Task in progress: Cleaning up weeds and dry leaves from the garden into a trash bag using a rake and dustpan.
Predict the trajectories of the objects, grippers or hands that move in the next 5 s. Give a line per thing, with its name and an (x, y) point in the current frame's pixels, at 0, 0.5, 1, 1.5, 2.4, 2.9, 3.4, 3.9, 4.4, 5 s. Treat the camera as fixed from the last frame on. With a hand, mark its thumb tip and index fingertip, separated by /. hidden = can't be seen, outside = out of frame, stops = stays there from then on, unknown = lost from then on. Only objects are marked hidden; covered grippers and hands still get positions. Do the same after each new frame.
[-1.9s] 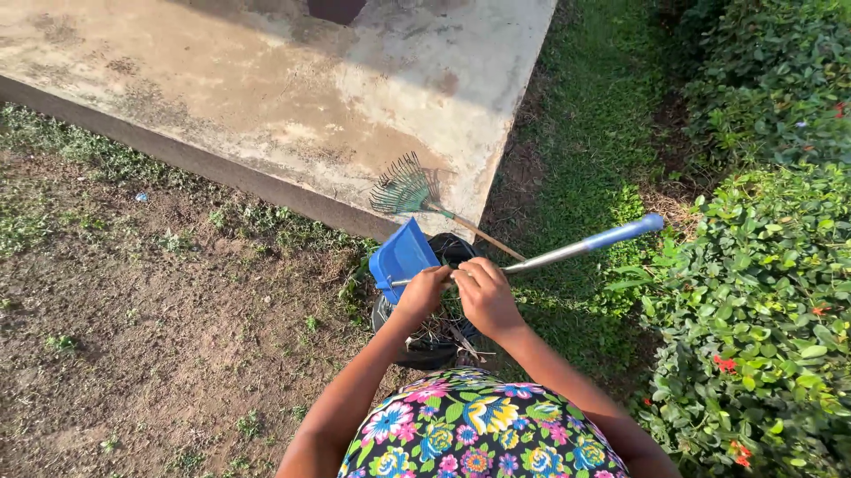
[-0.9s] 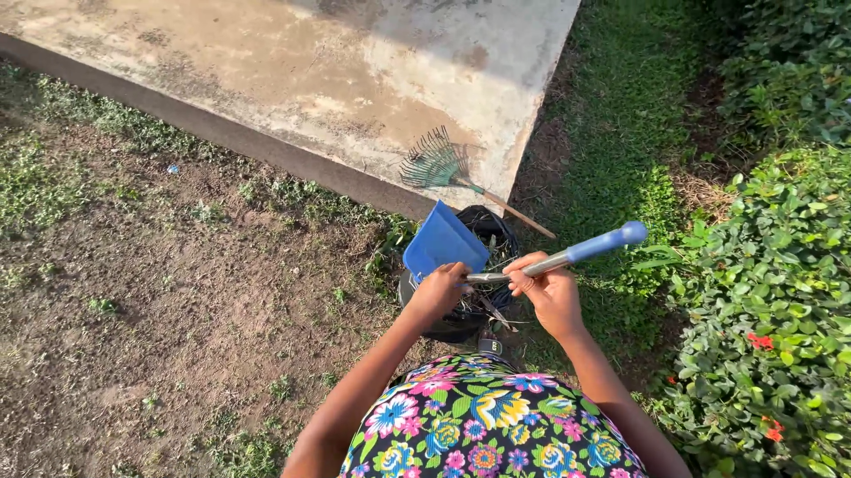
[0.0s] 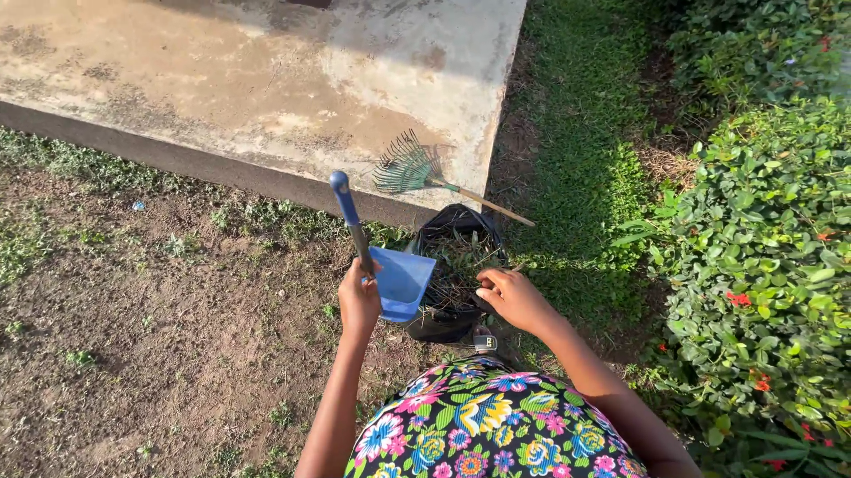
blue long-handled dustpan: (398, 283) (409, 255) (436, 195) (393, 139) (333, 105) (345, 112) (363, 102) stops
left hand: (376, 282)/(378, 266) (389, 238)/(387, 232) (390, 195)/(381, 185) (381, 149)/(367, 137) (327, 121)/(324, 122) (337, 118)/(334, 119) (340, 173)/(334, 180) (391, 264)/(392, 273) (425, 264)/(408, 261) (397, 258)/(393, 262)
right hand: (479, 293)/(481, 281) (477, 261)/(478, 253) (448, 223)/(444, 212) (434, 203)/(433, 193) (428, 214)/(433, 217) (438, 224)/(444, 225) (479, 233)/(485, 231) (520, 274)/(518, 276) (499, 311)/(506, 318) (506, 313)/(507, 316)

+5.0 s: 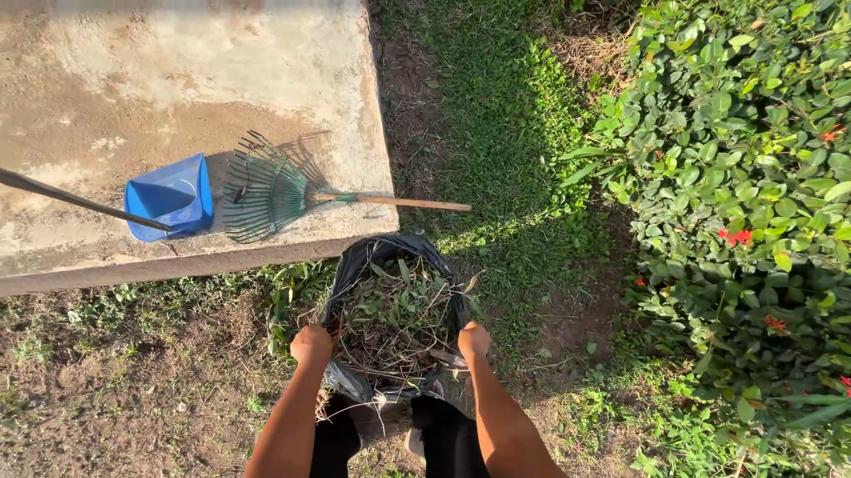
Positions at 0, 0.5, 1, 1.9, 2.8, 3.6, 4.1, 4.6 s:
black trash bag of weeds: (394, 319) (398, 329) (421, 326) (463, 218) (424, 148) (414, 102) (353, 98) (301, 42)
left hand: (320, 336)/(317, 341) (324, 359)/(318, 361) (345, 335)/(339, 343) (318, 219)/(330, 227) (247, 155)/(276, 158) (229, 112)/(260, 119) (186, 144)/(216, 148) (157, 103)/(185, 116)
right hand: (463, 329)/(465, 330) (491, 325)/(489, 327) (500, 318)/(502, 310) (606, 198)/(606, 188) (583, 86)/(572, 86) (557, 15)/(549, 17) (470, 4)/(462, 13) outside

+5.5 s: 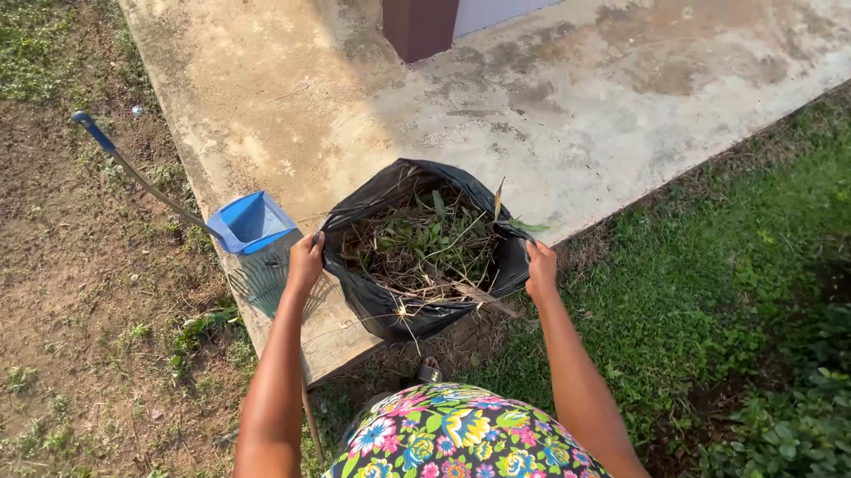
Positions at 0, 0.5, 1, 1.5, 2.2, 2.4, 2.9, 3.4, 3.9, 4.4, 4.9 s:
black trash bag of weeds: (423, 250) (424, 256) (428, 263) (433, 250) (440, 258) (443, 263) (436, 261) (426, 257) (418, 261) (438, 266) (457, 267)
left hand: (320, 232)/(320, 240) (344, 263)/(335, 265) (403, 314)/(404, 302) (399, 313)/(397, 303) (404, 331)/(401, 316) (413, 330)/(408, 320) (399, 339)/(393, 330) (442, 332)/(438, 313) (449, 340)/(446, 337) (457, 356)/(457, 353) (408, 274)/(398, 268)
right hand: (528, 242)/(531, 238) (514, 273)/(521, 266) (510, 286)/(519, 280) (432, 328)/(429, 320) (477, 272)/(479, 275) (428, 317)/(428, 313) (452, 303)/(453, 298) (481, 306)/(485, 309) (447, 300)/(438, 285) (425, 324)/(432, 326) (441, 322)/(447, 318)

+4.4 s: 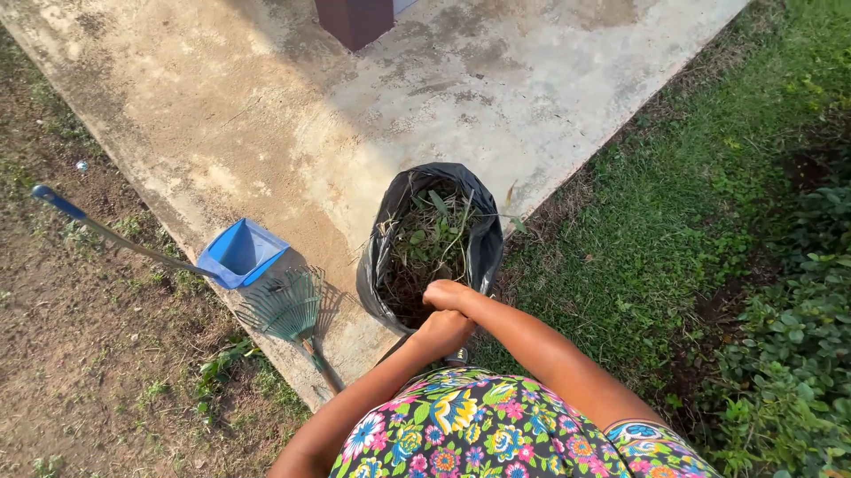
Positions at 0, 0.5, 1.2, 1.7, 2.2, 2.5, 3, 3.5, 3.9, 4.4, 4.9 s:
black trash bag of weeds: (431, 246) (449, 242) (438, 245) (446, 239) (441, 237) (435, 244) (429, 247) (427, 248) (432, 236) (455, 220) (434, 227)
left hand: (468, 328)/(468, 325) (404, 260)/(392, 256) (389, 243)/(388, 230) (371, 236)/(374, 232) (362, 237)/(370, 235) (385, 213)/(374, 205) (506, 254)/(496, 237) (520, 243)/(518, 242) (521, 232)/(517, 232) (420, 189)/(403, 184) (379, 294)/(361, 245)
right hand: (431, 305)/(437, 305) (446, 299)/(451, 295) (405, 222)/(399, 203) (425, 263)/(422, 267) (419, 280)/(401, 263) (492, 218)/(490, 212) (487, 228)/(490, 225) (476, 239)/(474, 236) (501, 191)/(498, 186) (522, 173)/(517, 169) (495, 203)/(498, 172)

